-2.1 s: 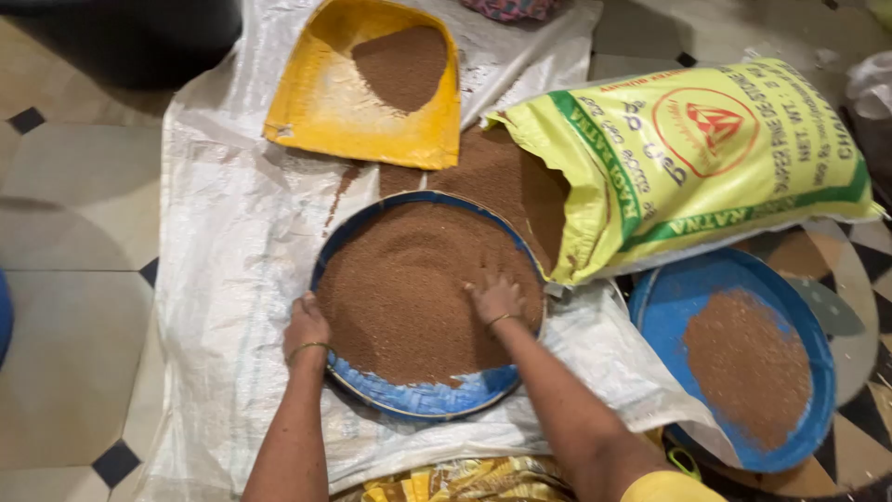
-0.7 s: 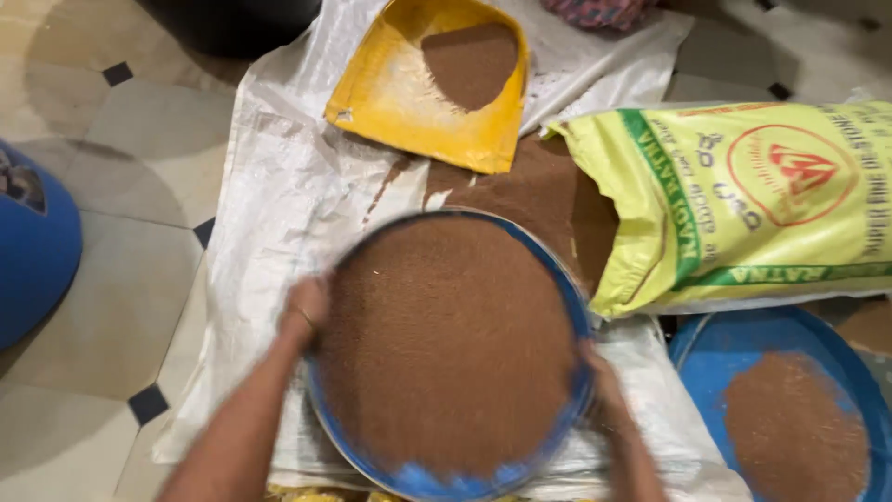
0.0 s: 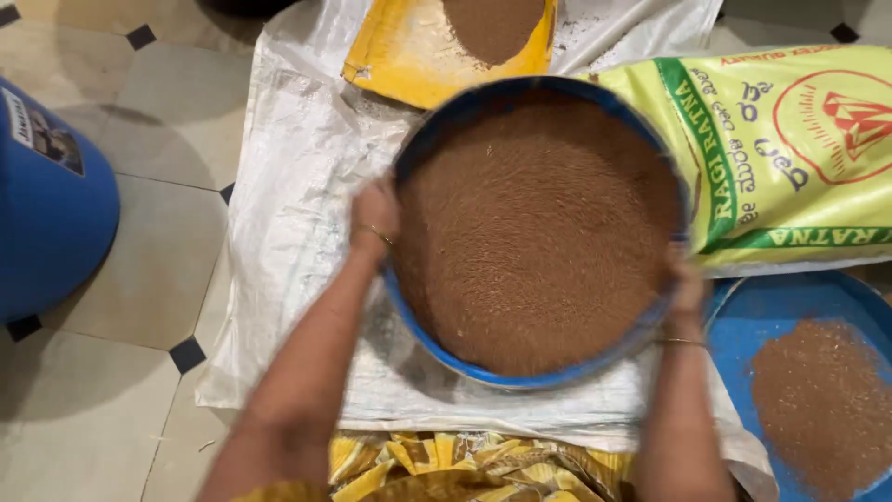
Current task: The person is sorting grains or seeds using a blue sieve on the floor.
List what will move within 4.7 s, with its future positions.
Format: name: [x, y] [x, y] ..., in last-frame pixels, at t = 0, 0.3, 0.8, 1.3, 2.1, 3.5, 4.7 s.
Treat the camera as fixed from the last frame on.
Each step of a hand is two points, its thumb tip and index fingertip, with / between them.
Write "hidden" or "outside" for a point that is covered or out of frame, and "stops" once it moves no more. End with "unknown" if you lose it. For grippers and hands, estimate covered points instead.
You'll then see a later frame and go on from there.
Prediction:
round blue sieve: [537, 231] [547, 322] [579, 295] [571, 265] [569, 273] [540, 238] [545, 312]
left hand: [386, 173]/[386, 198] [388, 256]/[394, 281] [403, 247]/[407, 260] [410, 206]/[409, 222] [393, 224]/[393, 238] [386, 189]/[388, 199] [379, 250]/[382, 253]
right hand: [676, 259]/[670, 267] [707, 313]/[694, 304] [728, 286]/[719, 293] [694, 266]/[691, 267] [698, 265]/[677, 270] [666, 266]/[663, 263] [666, 300]/[652, 308]

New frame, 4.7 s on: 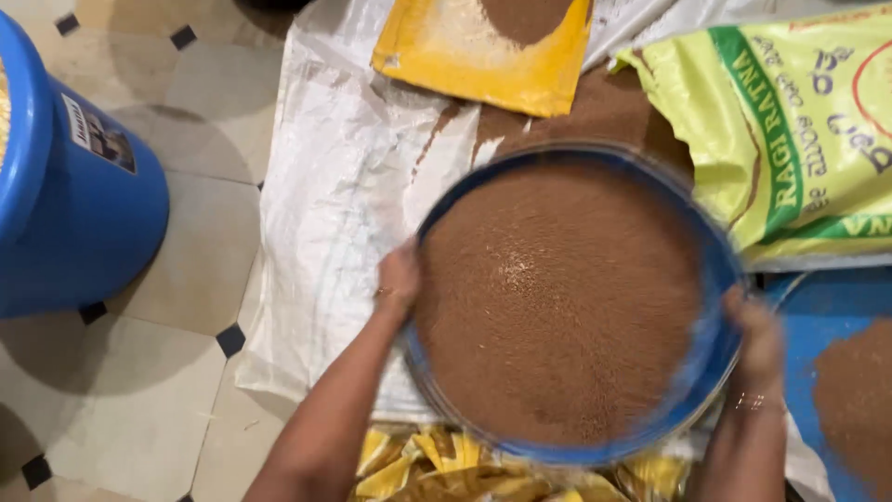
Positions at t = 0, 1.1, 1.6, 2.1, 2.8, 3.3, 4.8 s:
round blue sieve: [571, 304] [501, 257] [472, 289] [484, 306] [521, 279] [509, 259] [509, 259]
left hand: [398, 239]/[403, 241] [387, 175]/[390, 184] [372, 198]/[370, 207] [371, 215]/[373, 226] [407, 222]/[401, 225] [532, 182]/[537, 172] [395, 240]/[379, 215]
right hand: [712, 293]/[694, 300] [649, 297]/[642, 287] [618, 305]/[612, 302] [633, 309]/[616, 302] [643, 260]/[659, 267] [557, 176]/[552, 169] [752, 296]/[776, 280]

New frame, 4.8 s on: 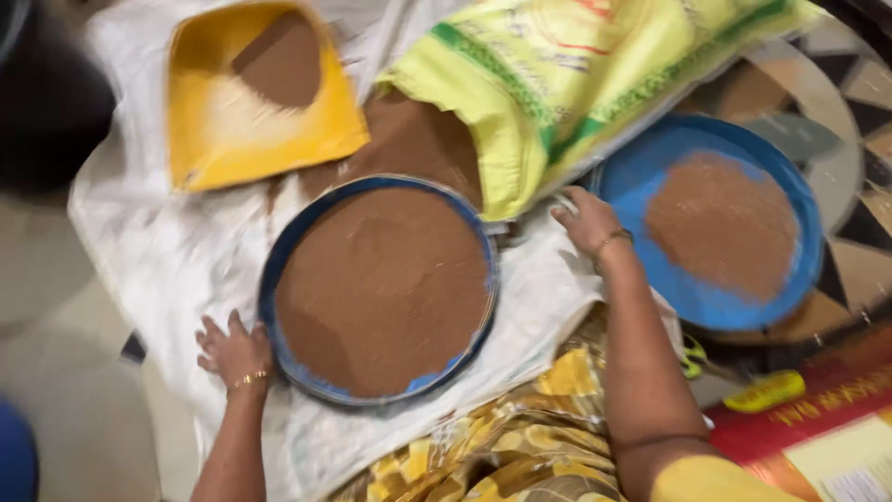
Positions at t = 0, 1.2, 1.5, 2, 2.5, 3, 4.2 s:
white woven sack sheet: [216, 286] [216, 286] [216, 286] [216, 286] [216, 286] [216, 286] [215, 353]
left hand: [265, 324]/[238, 310] [253, 346]/[223, 332] [244, 351]/[226, 339] [294, 328]/[275, 312] [327, 338]/[321, 324] [428, 375]/[419, 376] [410, 362]/[410, 360]
right hand: [552, 213]/[561, 194] [471, 247]/[462, 238] [406, 281]/[400, 279] [390, 278]/[385, 275] [390, 294]/[383, 292] [543, 233]/[539, 225] [549, 208]/[558, 188]

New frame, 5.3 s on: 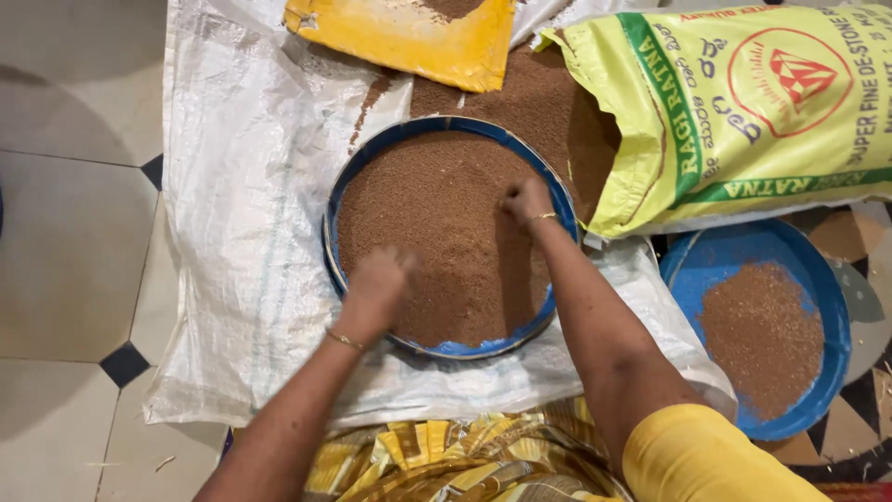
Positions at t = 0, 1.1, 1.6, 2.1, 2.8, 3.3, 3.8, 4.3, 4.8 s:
round blue sieve: [450, 237] [469, 240] [480, 246] stops
left hand: [409, 279]/[418, 261] [379, 181]/[363, 159] [388, 193]/[376, 171] [389, 196]/[371, 171] [393, 193]/[380, 171] [390, 200]/[369, 173] [392, 198]/[371, 172] [396, 192]/[374, 169] [390, 199]/[370, 174]
right hand: [507, 199]/[508, 193] [707, 231]/[712, 224] [556, 202]/[554, 195] [505, 166]/[501, 161] [575, 207]/[574, 201] [495, 163]/[493, 158] [478, 187]/[476, 181] [478, 176]/[474, 173] [624, 237]/[629, 224]

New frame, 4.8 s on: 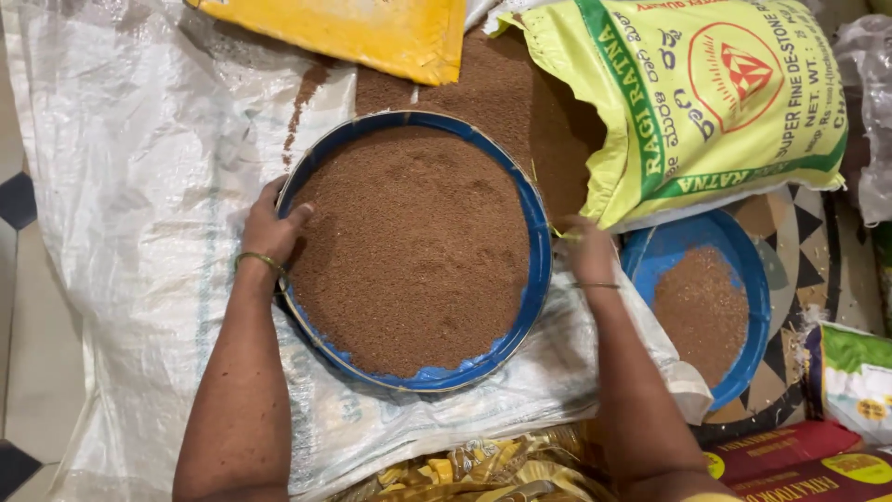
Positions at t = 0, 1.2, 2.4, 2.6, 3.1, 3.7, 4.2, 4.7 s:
round blue sieve: [414, 251] [411, 248] [410, 252] [418, 247] [404, 249] [398, 248] [402, 253] [433, 258]
left hand: [311, 209]/[283, 177] [317, 207]/[288, 175] [315, 209]/[286, 178] [321, 207]/[292, 176] [317, 207]/[286, 175] [319, 202]/[288, 175] [311, 188]/[289, 174] [352, 195]/[334, 168]
right hand: [560, 247]/[563, 234] [442, 236]/[438, 233] [641, 250]/[650, 234] [480, 241]/[470, 226] [460, 233]/[457, 227] [394, 302]/[387, 303] [363, 233]/[357, 230] [570, 251]/[576, 237]

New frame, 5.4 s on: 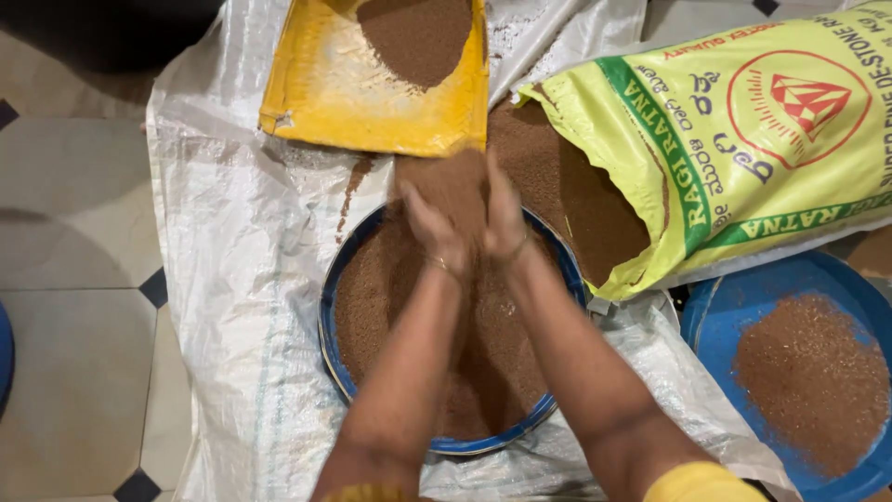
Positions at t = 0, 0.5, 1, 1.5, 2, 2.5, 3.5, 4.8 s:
round blue sieve: [453, 323] [453, 323] [453, 323] [428, 326] [424, 278] [436, 318] [433, 348] [433, 348]
left hand: [398, 191]/[429, 170] [453, 307]/[449, 297] [350, 154]/[340, 140] [302, 285]/[301, 298] [263, 224]/[268, 242] [301, 262]/[300, 280] [391, 126]/[401, 103] [342, 263]/[338, 251]
right hand: [492, 158]/[456, 157] [465, 305]/[466, 289] [464, 151]/[468, 123] [535, 283]/[544, 296] [567, 261]/[553, 250] [559, 266]/[554, 268] [473, 111]/[449, 97] [510, 275]/[522, 262]

